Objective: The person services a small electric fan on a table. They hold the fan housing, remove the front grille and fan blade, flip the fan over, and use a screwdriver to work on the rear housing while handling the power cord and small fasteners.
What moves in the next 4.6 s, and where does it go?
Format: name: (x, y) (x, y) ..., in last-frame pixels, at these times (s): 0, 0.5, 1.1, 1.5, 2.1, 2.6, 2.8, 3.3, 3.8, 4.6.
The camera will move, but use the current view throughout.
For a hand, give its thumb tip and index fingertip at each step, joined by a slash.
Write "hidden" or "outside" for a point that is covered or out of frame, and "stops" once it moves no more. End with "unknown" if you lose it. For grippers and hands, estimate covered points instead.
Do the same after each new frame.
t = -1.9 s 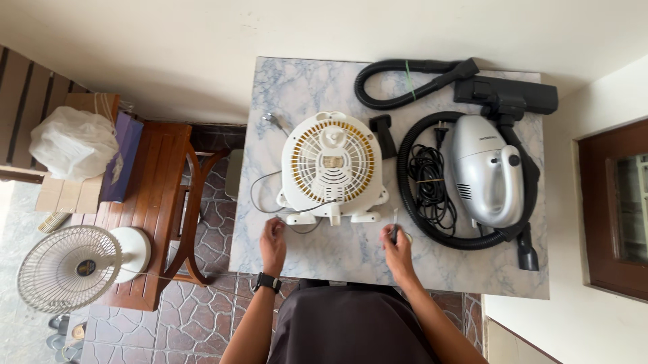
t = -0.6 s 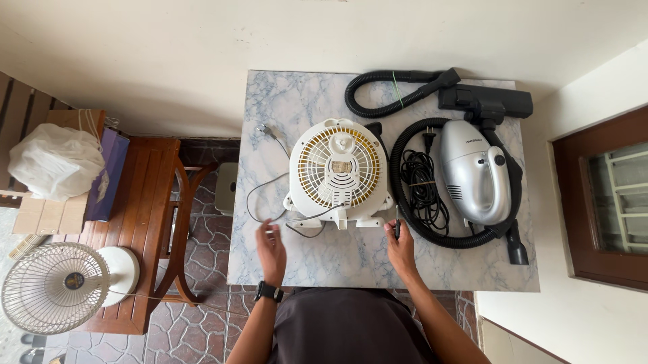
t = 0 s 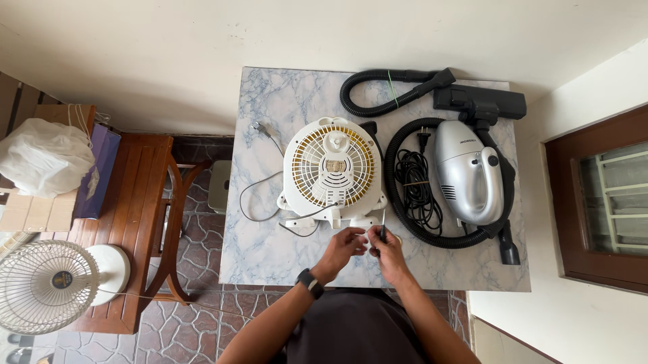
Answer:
black-handled screwdriver: (383, 232) (380, 239) (374, 242) (370, 241) (373, 247) (377, 248) (380, 246) (385, 232) (381, 225) (380, 223)
left hand: (363, 236)/(366, 234) (361, 229)/(365, 230) (359, 225)/(364, 226) (356, 223)/(363, 226) (362, 233)/(368, 239) (363, 234)/(369, 239) (364, 234)/(371, 238) (367, 236)/(365, 220) (375, 233)/(375, 218) (376, 233)/(377, 218)
right hand: (370, 230)/(369, 233) (377, 240)/(376, 231) (372, 248)/(370, 233) (369, 248)/(367, 232) (368, 249)/(366, 234) (372, 251)/(370, 232) (375, 250)/(372, 232) (381, 236)/(376, 223) (385, 230)/(380, 222) (381, 232)/(383, 223)

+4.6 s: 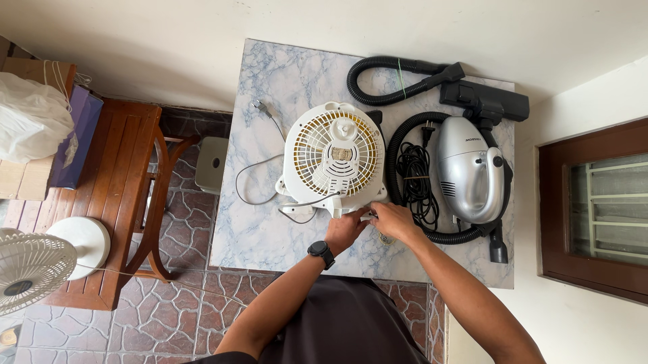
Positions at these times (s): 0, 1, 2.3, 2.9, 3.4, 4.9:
black-handled screwdriver: (372, 213) (367, 213) (370, 208) (366, 209) (358, 212) (350, 215)
small white and yellow electric fan: (334, 158) (333, 157) (334, 157) (330, 158) (327, 160) (320, 161)
left hand: (368, 223)/(370, 209) (364, 217)/(364, 206) (367, 214)/(368, 209) (361, 217)/(361, 212) (355, 219)/(359, 206) (349, 227)/(349, 218)
right hand: (372, 222)/(375, 213) (366, 215)/(368, 208) (367, 204)/(373, 204) (362, 216)/(368, 206) (365, 231)/(362, 214) (354, 233)/(356, 217)

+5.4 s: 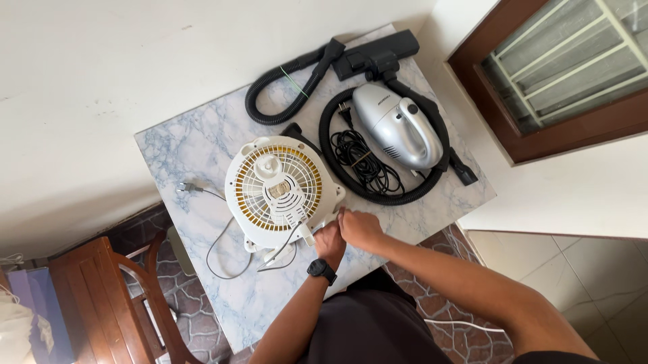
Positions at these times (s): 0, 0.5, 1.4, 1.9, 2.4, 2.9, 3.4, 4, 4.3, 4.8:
left hand: (342, 223)/(341, 207) (343, 222)/(340, 207) (341, 219)/(338, 204) (342, 225)/(340, 220) (343, 223)/(340, 216) (341, 222)/(337, 203) (340, 222)/(338, 212) (338, 216)/(337, 218) (338, 215)/(336, 213) (343, 213)/(341, 212)
right hand: (340, 216)/(349, 224) (347, 225)/(346, 218) (340, 217)/(347, 217) (351, 227)/(344, 220) (352, 225)/(347, 212) (347, 225)/(347, 221) (355, 223)/(344, 216) (353, 223)/(341, 215) (338, 214)/(344, 215) (353, 218)/(344, 214)

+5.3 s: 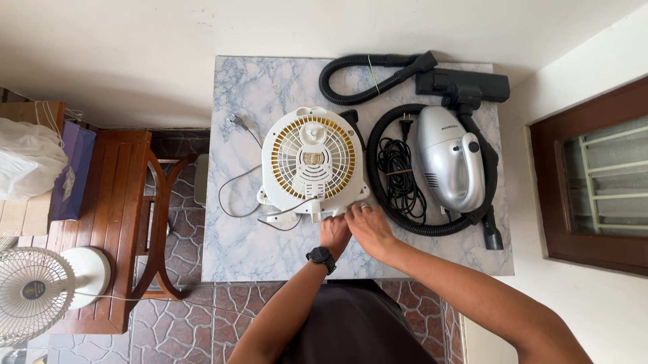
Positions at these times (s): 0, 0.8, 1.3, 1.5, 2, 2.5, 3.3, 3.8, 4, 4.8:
left hand: (353, 220)/(352, 217) (356, 220)/(356, 204) (356, 220)/(354, 219) (354, 220)/(353, 219) (356, 218)/(356, 212) (355, 220)/(357, 202) (354, 217)/(356, 201) (354, 218)/(356, 207) (353, 218)/(356, 202) (353, 218)/(356, 200)
right hand: (364, 229)/(351, 209) (368, 228)/(363, 220) (365, 222)/(360, 212) (362, 222)/(356, 212) (363, 223)/(359, 212) (362, 222)/(359, 211) (358, 218)/(361, 213) (365, 223)/(358, 212) (357, 216)/(360, 216) (358, 221)/(358, 214)

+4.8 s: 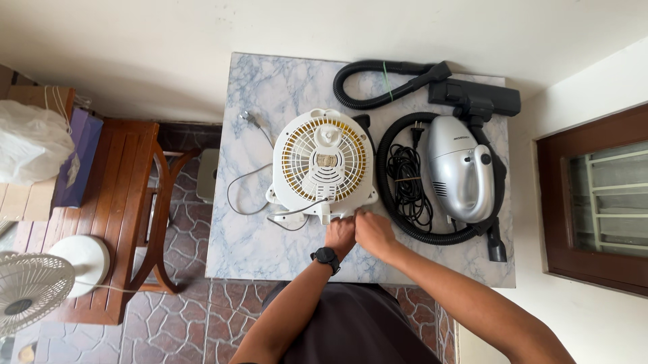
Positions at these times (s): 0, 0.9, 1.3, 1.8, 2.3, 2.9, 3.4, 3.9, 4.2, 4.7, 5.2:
black-handled screwdriver: (357, 214) (360, 213) (361, 214) (358, 220) (363, 228) (368, 228) (369, 231) (364, 217) (365, 219) (377, 223) (362, 213)
small white and yellow electric fan: (324, 164) (323, 163) (323, 165) (325, 167) (324, 171) (327, 171) (328, 172) (329, 168) (328, 167) (336, 170) (331, 163)
left hand: (356, 221)/(360, 204) (359, 219)/(362, 211) (360, 220)/(362, 208) (362, 225)/(364, 212) (362, 232)/(364, 213) (365, 230)/(367, 214) (363, 231)/(366, 214) (367, 224)/(369, 212) (360, 224)/(367, 210) (365, 225)/(373, 209) (362, 224)/(364, 222)
right hand: (360, 225)/(361, 218) (368, 226)/(364, 215) (362, 223)/(364, 217) (368, 230)/(366, 227) (361, 228)/(368, 232) (380, 245)/(376, 232) (367, 229)/(373, 239) (361, 209)/(367, 222) (373, 228)/(371, 220) (378, 227)/(381, 228) (375, 221)/(366, 211)

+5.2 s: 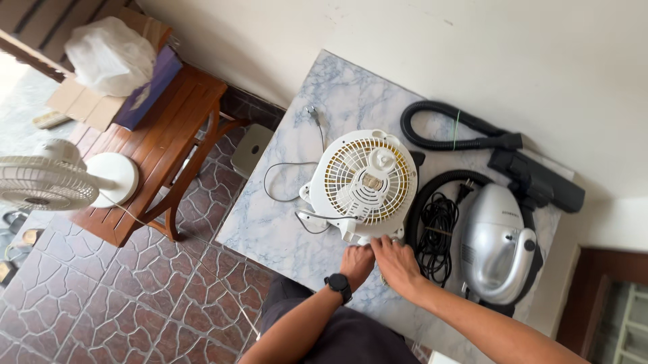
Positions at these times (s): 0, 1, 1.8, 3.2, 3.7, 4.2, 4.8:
black-handled screwdriver: (375, 243) (369, 239) (375, 247) (389, 250) (390, 246) (411, 243) (400, 269)
small white and yellow electric fan: (364, 183) (358, 178) (358, 180) (361, 174) (361, 168) stops
left hand: (371, 253)/(373, 252) (370, 245)/(372, 235) (370, 253)/(375, 235) (312, 213)/(306, 197) (313, 210)/(306, 194) (309, 211)/(303, 193) (363, 274)/(365, 267)
right hand: (384, 256)/(379, 243) (378, 254)/(372, 234) (374, 250)/(379, 244) (384, 252)/(388, 246) (382, 247)/(386, 241) (402, 238)/(399, 243) (392, 267)/(395, 274)

